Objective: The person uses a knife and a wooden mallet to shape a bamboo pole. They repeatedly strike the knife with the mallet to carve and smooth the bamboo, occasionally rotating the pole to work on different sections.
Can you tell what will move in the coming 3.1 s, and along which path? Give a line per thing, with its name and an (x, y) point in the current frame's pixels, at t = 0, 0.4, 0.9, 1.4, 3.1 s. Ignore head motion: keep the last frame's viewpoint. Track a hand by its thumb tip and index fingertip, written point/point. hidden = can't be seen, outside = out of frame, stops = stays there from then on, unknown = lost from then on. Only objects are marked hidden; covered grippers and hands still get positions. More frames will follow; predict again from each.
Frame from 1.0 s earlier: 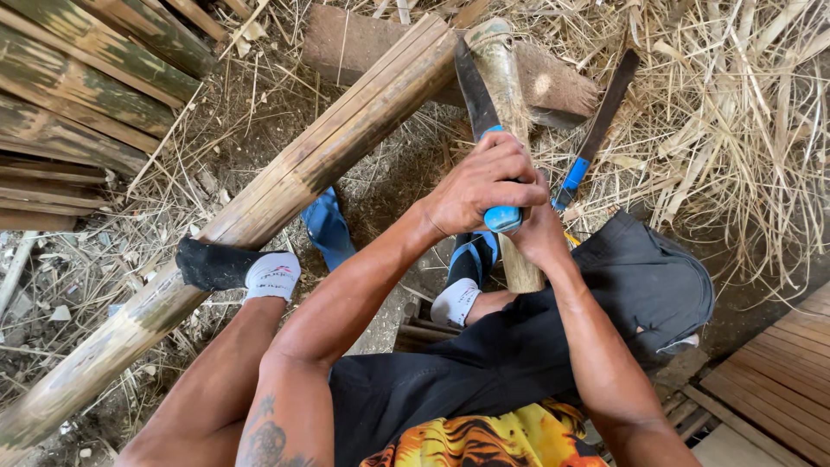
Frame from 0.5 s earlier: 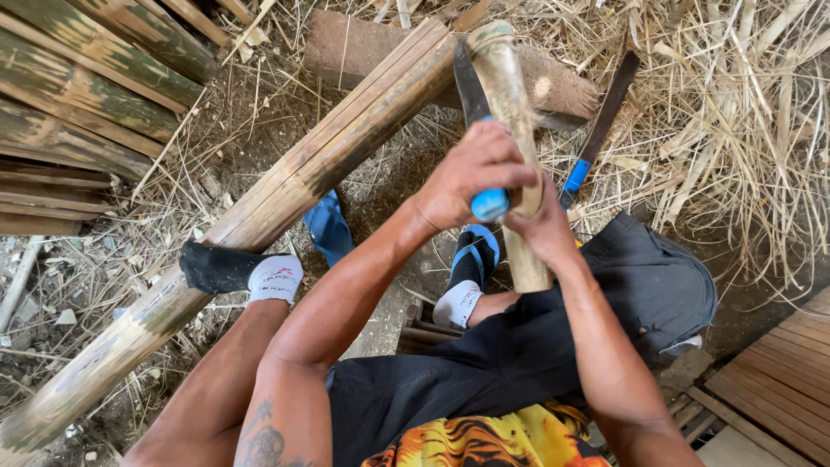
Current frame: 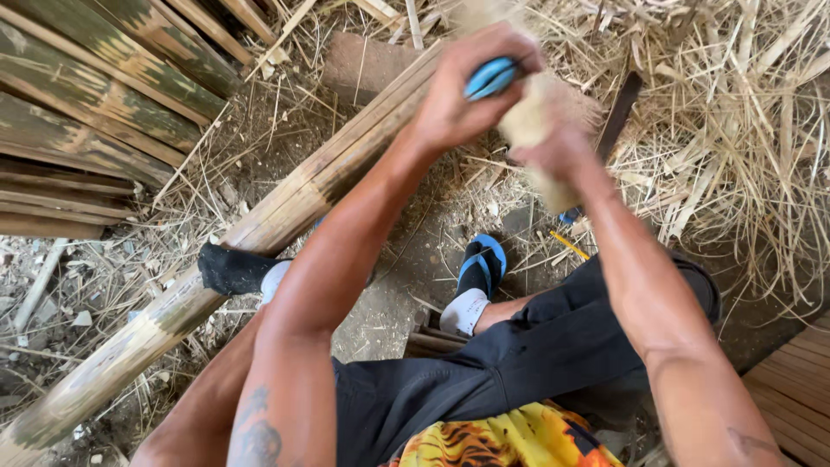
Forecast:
knife with blue handle: (488, 78) (373, 164) (355, 147) (357, 109) (385, 59)
wooden club mallet: (532, 110) (584, 84) (476, 109) (357, 169) (534, 142)
left hand: (510, 80)/(522, 62) (409, 157)/(419, 144) (390, 138)/(397, 124) (392, 96)/(381, 101) (427, 40)/(419, 28)
right hand: (513, 141)/(554, 74) (558, 104)/(600, 59) (463, 168)/(485, 113) (364, 224)/(389, 165) (519, 196)/(550, 156)

